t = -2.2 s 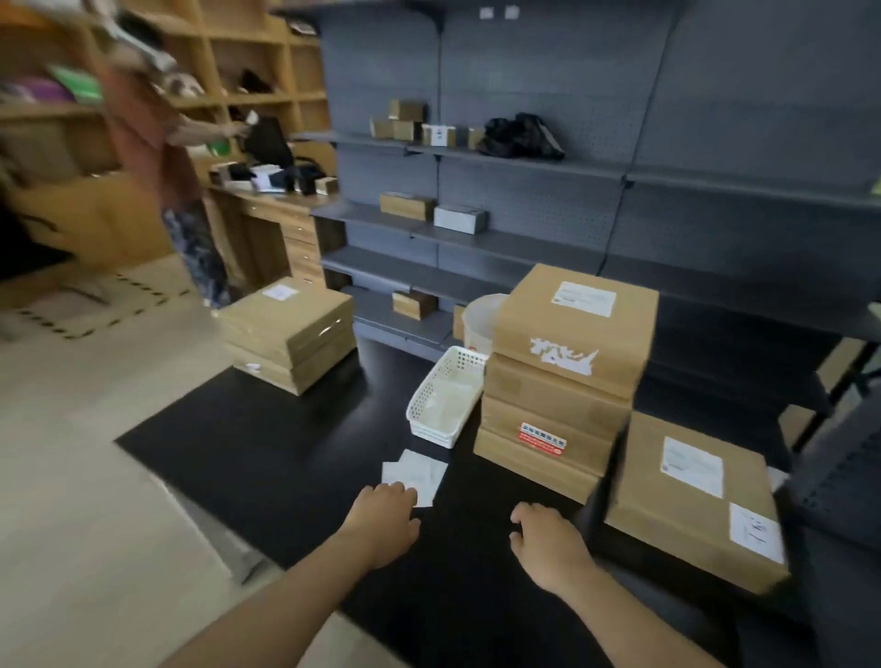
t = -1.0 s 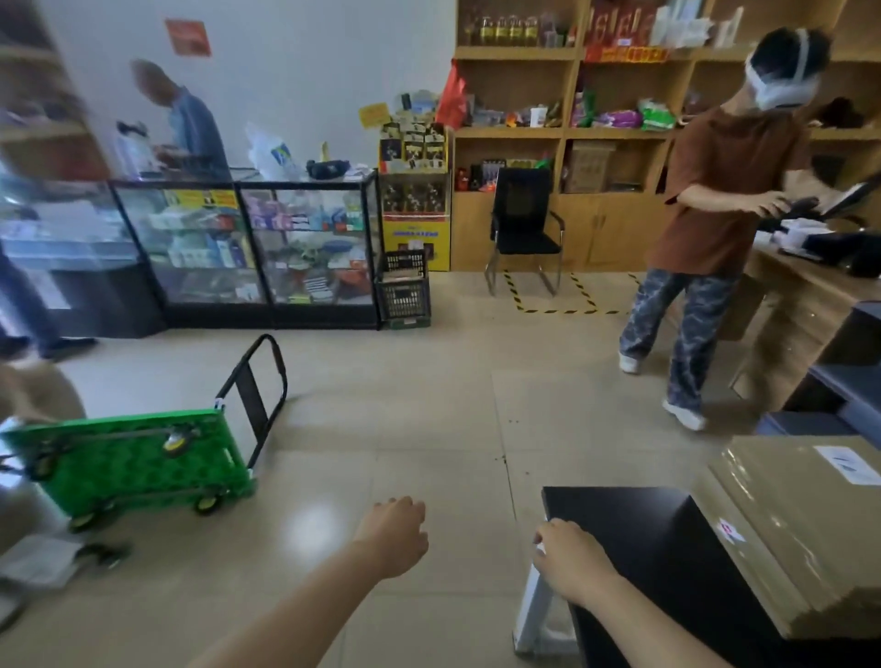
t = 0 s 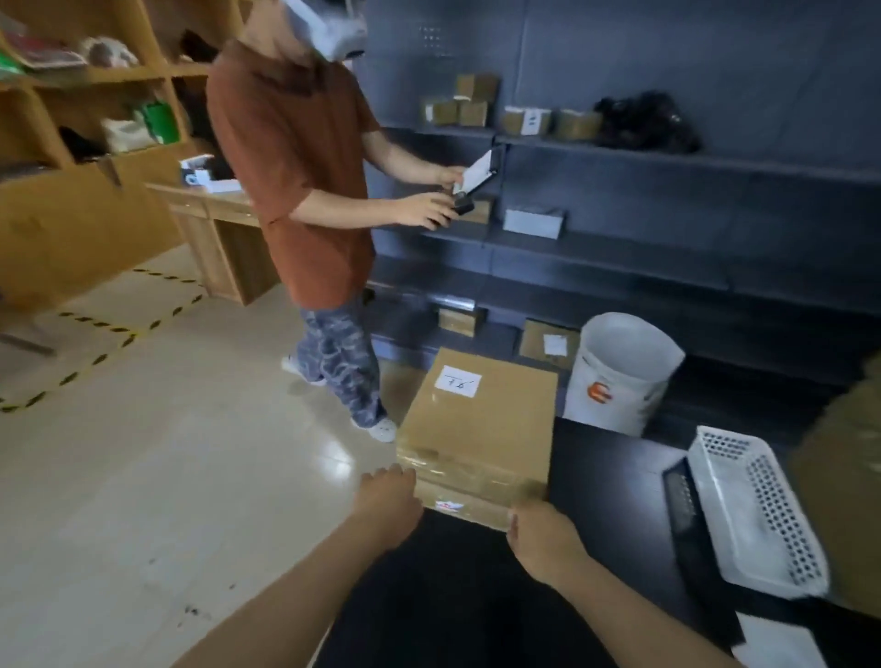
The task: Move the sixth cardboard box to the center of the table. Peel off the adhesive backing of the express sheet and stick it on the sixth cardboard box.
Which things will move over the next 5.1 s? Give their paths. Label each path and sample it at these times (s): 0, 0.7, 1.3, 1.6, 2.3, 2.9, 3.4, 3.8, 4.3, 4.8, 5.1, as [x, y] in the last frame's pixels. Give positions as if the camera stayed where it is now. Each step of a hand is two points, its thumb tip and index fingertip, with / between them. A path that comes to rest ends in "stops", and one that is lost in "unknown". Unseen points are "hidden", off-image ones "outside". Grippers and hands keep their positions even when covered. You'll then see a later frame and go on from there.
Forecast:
cardboard box with handwritten white sticker: [482, 417] [480, 415] [481, 419] [481, 422] [630, 506] [646, 619] [641, 637] stops
white printed express sheet: [764, 656] [764, 656] [764, 656] [764, 656] [764, 656] [764, 656] [764, 656] [764, 656] outside outside outside
left hand: [412, 492]/[407, 479] [406, 402]/[395, 400] [423, 398]/[416, 402] [422, 401]/[413, 405] [565, 480]/[543, 475] [578, 604]/[552, 594] [577, 630]/[546, 610] [662, 622]/[661, 582] [804, 639]/[791, 609] [782, 648]/[771, 630] [790, 641]/[784, 620]
right hand: [511, 519]/[514, 529] [551, 443]/[560, 448] [530, 429]/[554, 443] [529, 428]/[548, 448] [712, 531]/[726, 548] [736, 658]/outside outside outside outside/[836, 661] outside/[804, 650] outside

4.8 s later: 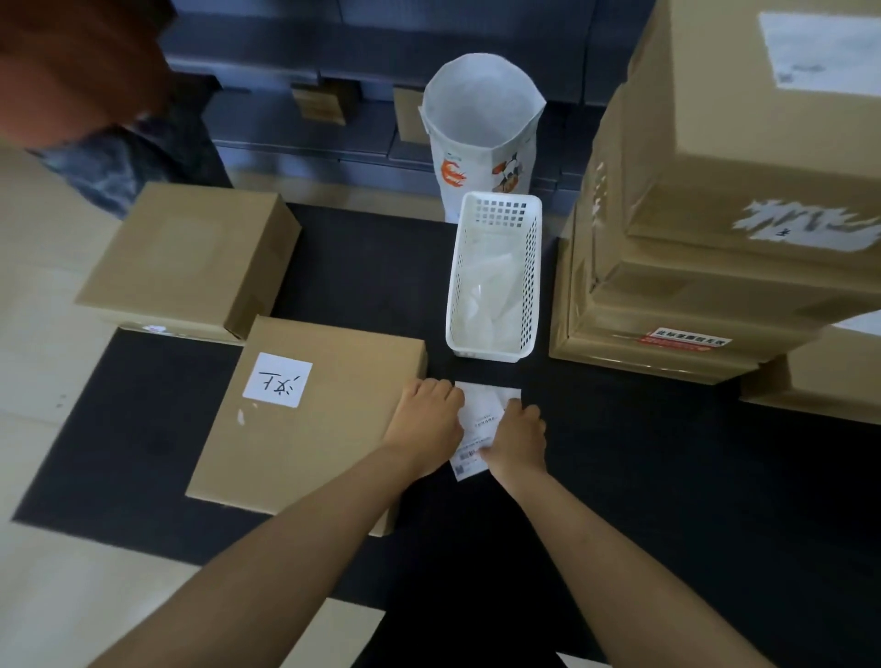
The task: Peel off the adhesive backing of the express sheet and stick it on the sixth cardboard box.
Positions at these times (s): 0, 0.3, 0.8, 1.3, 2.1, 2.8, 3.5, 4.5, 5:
white printed express sheet: [475, 438] [482, 447] [469, 360] [317, 350] [239, 356] [243, 369] [250, 375] [237, 378] [249, 372]
left hand: [452, 412]/[459, 396] [455, 406]/[468, 387] [454, 319]/[456, 287] [281, 306]/[299, 300] [199, 316]/[206, 320] [204, 329]/[211, 335] [212, 337]/[220, 340] [200, 338]/[209, 344] [207, 345]/[220, 326]
right hand: [484, 442]/[510, 404] [504, 447]/[507, 427] [466, 360]/[468, 345] [301, 360]/[314, 344] [260, 373]/[253, 383] [264, 384]/[258, 394] [272, 386]/[268, 397] [256, 391]/[250, 403] [256, 392]/[249, 403]

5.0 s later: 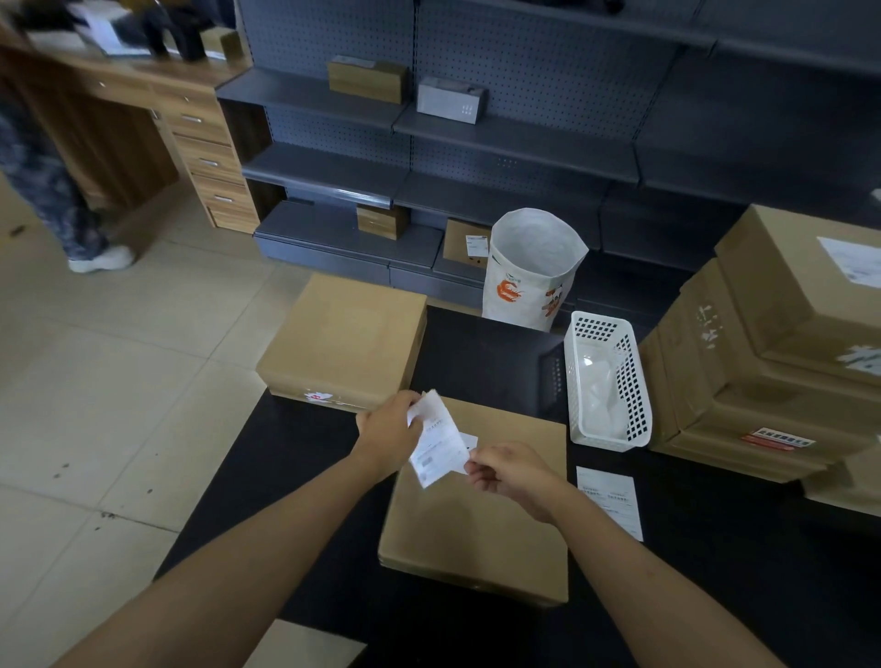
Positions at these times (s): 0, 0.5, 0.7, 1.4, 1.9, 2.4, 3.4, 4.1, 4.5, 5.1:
white printed express sheet: [436, 439] [467, 430] [473, 416] [487, 399] [466, 380] [533, 361] [571, 377] [512, 434] [518, 471] [517, 482]
white label backing paper: hidden hidden hidden [488, 400] [551, 460] [612, 405] [638, 374] hidden hidden hidden
left hand: [417, 412]/[420, 397] [485, 424]/[480, 418] [479, 419]/[481, 412] [446, 389]/[448, 391] [431, 355]/[428, 352] [512, 359]/[519, 345] [562, 378]/[572, 368] [491, 422]/[476, 414] [484, 451]/[479, 465] [489, 460]/[477, 468]
right hand: [472, 454]/[463, 464] [483, 420]/[466, 434] [485, 413]/[471, 428] [520, 412]/[502, 410] [578, 462]/[569, 470] [619, 408]/[615, 403] [582, 354]/[572, 380] [541, 425]/[535, 428] [546, 459]/[539, 464] [546, 473]/[549, 484]

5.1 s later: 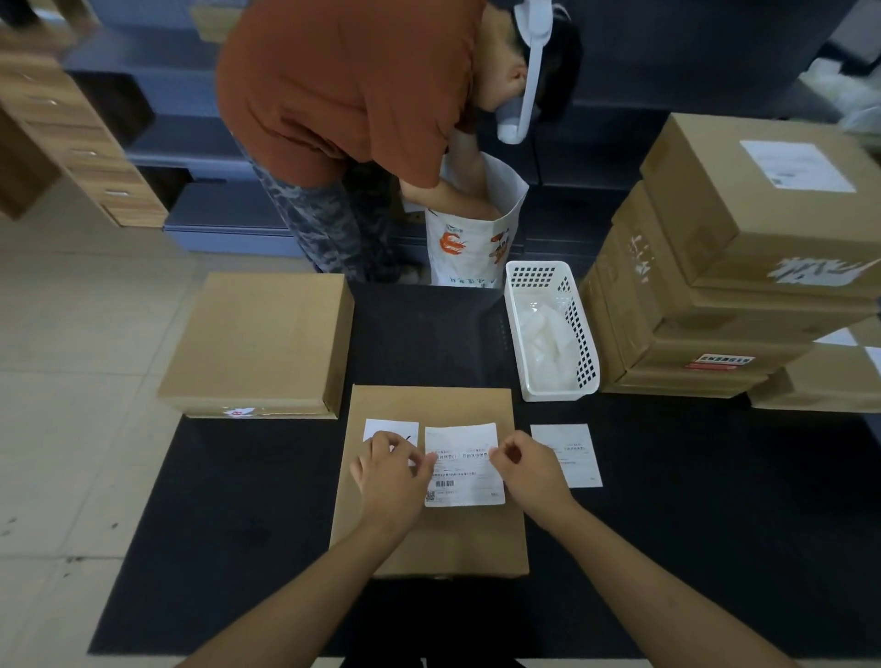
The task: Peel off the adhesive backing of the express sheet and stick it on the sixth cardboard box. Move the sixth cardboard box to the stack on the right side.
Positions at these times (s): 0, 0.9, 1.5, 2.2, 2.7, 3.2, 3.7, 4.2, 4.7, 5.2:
left hand: [430, 447]/[421, 457] [433, 456]/[413, 453] [447, 480]/[444, 440] [451, 506]/[450, 458] [446, 511]/[431, 455] [446, 523]/[428, 474] [443, 470]/[427, 423] [450, 472]/[442, 434] [368, 453]/[328, 432] [358, 496]/[342, 492]
right hand: [491, 448]/[496, 459] [489, 454]/[503, 446] [457, 474]/[471, 441] [454, 506]/[462, 457] [466, 498]/[492, 448] [466, 518]/[493, 470] [464, 470]/[488, 426] [459, 467]/[473, 427] [508, 459]/[544, 442] [498, 488]/[521, 489]

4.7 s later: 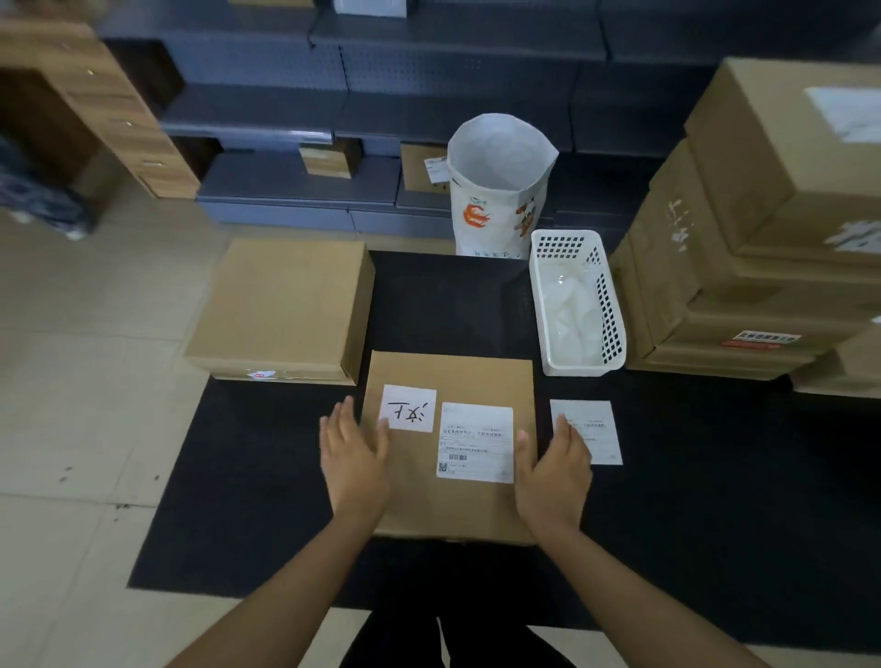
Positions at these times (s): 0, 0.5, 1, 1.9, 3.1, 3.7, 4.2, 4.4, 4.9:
cardboard box with handwritten white sticker: [449, 445] [446, 442] [449, 395] outside outside outside outside outside outside
white printed express sheet: [476, 442] [477, 439] [481, 385] outside outside outside outside outside outside
left hand: [383, 418]/[345, 396] [372, 460]/[357, 455] [369, 402]/[353, 402] [742, 583]/[700, 541] outside outside outside/[847, 297] outside/[838, 295] outside/[870, 282]
right hand: [524, 431]/[563, 416] [512, 459]/[537, 462] [522, 405]/[540, 414] outside outside outside outside outside outside

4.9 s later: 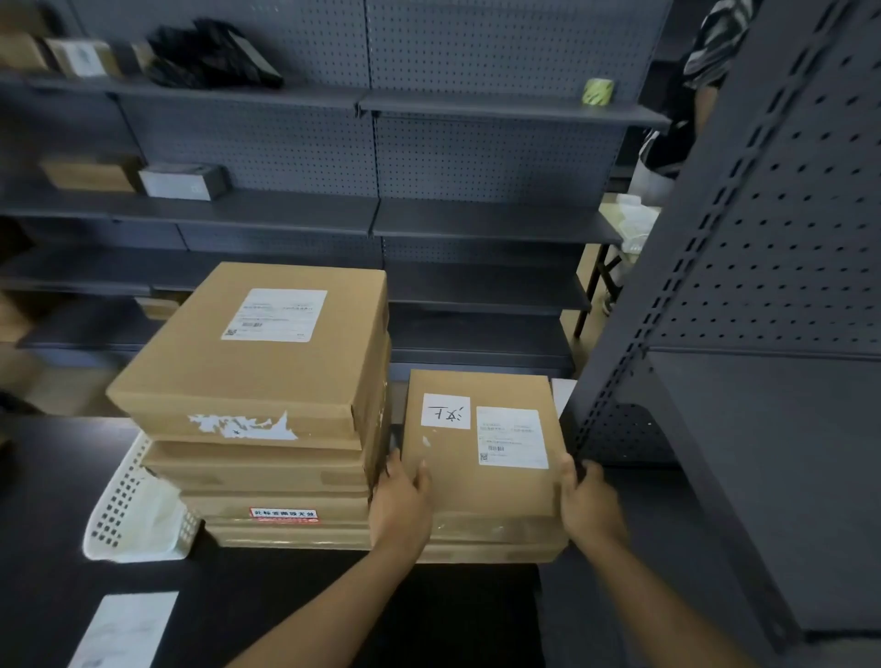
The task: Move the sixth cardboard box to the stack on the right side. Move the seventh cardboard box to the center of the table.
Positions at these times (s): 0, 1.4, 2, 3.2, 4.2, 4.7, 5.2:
cardboard box with handwritten white sticker: [485, 448] hidden hidden hidden hidden hidden [158, 518]
right hand: [569, 453]/[583, 462] outside outside outside outside outside outside

